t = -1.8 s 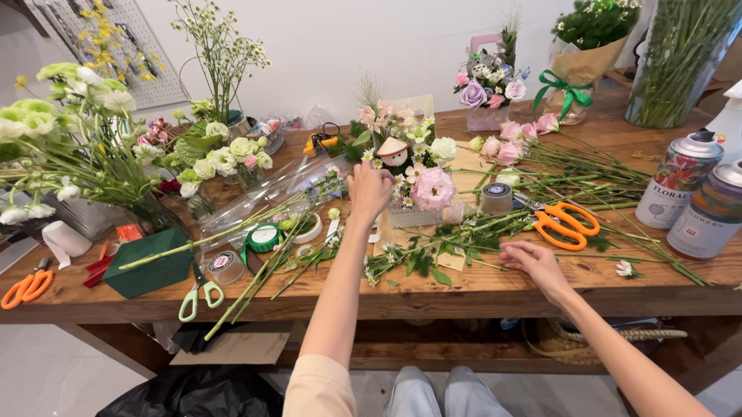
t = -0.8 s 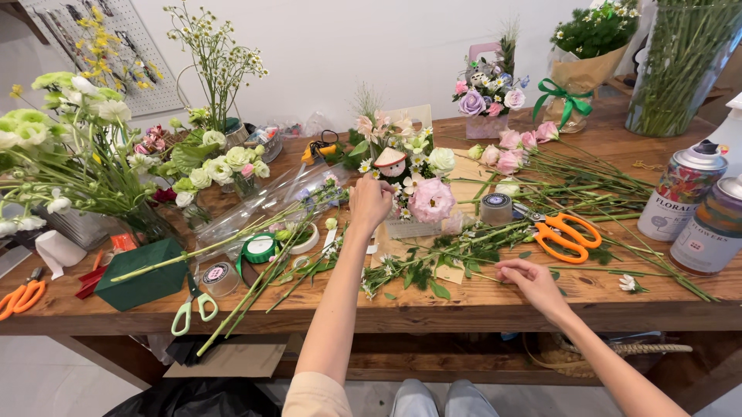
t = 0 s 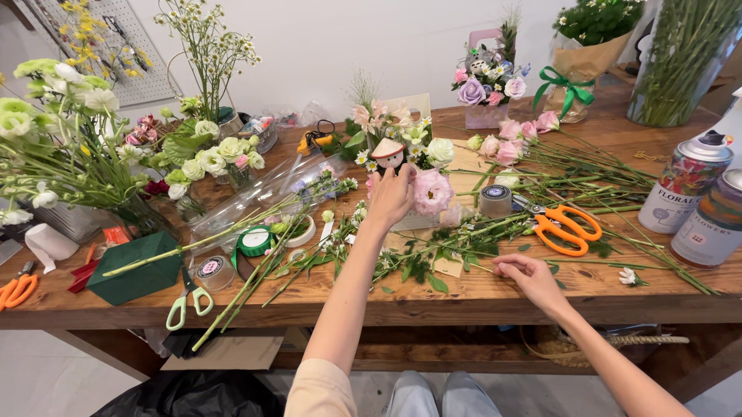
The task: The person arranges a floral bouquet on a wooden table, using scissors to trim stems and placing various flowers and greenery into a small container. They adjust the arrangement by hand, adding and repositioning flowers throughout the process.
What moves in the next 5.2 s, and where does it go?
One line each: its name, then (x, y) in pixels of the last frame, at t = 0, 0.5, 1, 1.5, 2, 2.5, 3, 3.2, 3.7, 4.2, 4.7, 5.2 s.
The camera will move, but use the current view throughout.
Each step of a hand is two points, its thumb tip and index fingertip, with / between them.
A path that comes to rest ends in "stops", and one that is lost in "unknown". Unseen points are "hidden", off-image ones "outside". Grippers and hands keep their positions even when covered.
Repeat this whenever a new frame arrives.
left hand: (408, 188)/(412, 179) (409, 187)/(411, 180) (423, 175)/(423, 171) (421, 175)/(420, 168) (421, 171)/(421, 167) (414, 176)/(419, 172) (346, 206)/(357, 204) (343, 215)/(355, 213) (336, 223)/(348, 222) (336, 223)/(348, 220) (338, 223)/(350, 222) (340, 224)/(352, 224)
right hand: (501, 266)/(492, 258) (502, 266)/(493, 258) (503, 267)/(493, 259) (503, 268)/(494, 260) (503, 268)/(494, 260) (502, 267)/(493, 259) (456, 149)/(451, 138) (445, 120)/(428, 112) (449, 125)/(434, 136) (447, 118)/(431, 124) (451, 121)/(434, 127) (434, 137)/(433, 133)

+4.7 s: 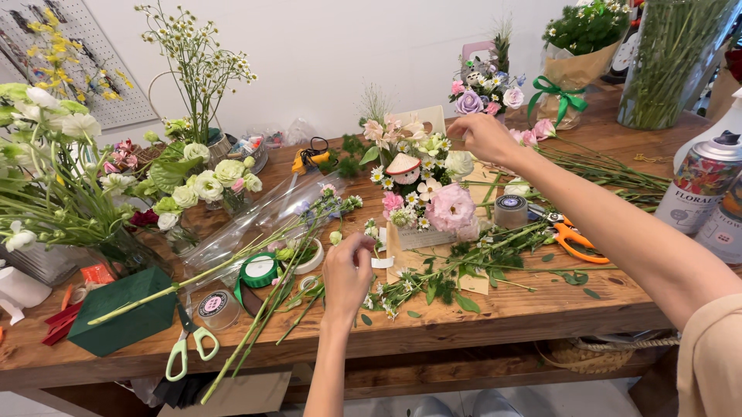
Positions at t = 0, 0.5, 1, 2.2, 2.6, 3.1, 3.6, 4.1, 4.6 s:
left hand: (361, 249)/(375, 247) (364, 250)/(378, 249) (367, 251)/(380, 249) (363, 255)/(377, 253) (369, 261)/(376, 249) (405, 238)/(394, 227) (386, 224)/(384, 225) (385, 202)/(387, 189) (386, 193)/(381, 186)
right hand: (466, 132)/(448, 139) (451, 149)/(448, 145) (450, 152)/(451, 145) (489, 162)/(485, 160) (491, 211)/(479, 204) (459, 238)/(467, 235) (451, 235)/(458, 230) (468, 228)/(469, 224) (503, 247)/(501, 240)

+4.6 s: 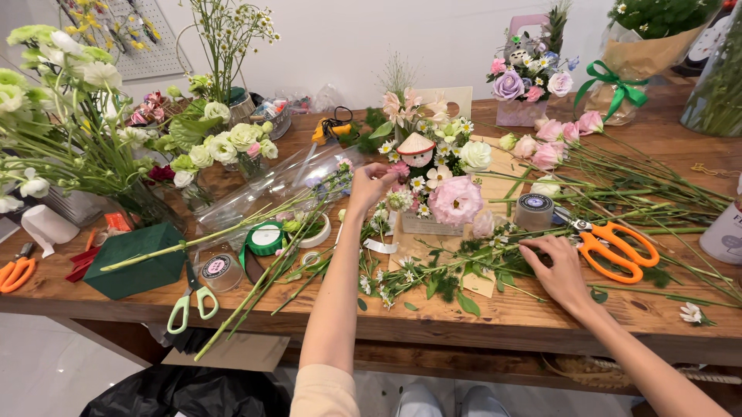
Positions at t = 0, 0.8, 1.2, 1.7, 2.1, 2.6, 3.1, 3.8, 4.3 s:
left hand: (402, 177)/(398, 169) (397, 218)/(410, 208) (396, 224)/(409, 216) (367, 174)/(372, 167) (390, 129)/(384, 121) (387, 137)/(391, 127) (408, 125)/(404, 123) (405, 101)/(410, 91) (395, 109)/(413, 94)
right hand: (521, 250)/(519, 243) (528, 255)/(525, 250) (528, 257)/(525, 252) (463, 240)/(458, 238) (481, 233)/(474, 228) (502, 238)/(495, 233) (512, 241)/(504, 237) stops

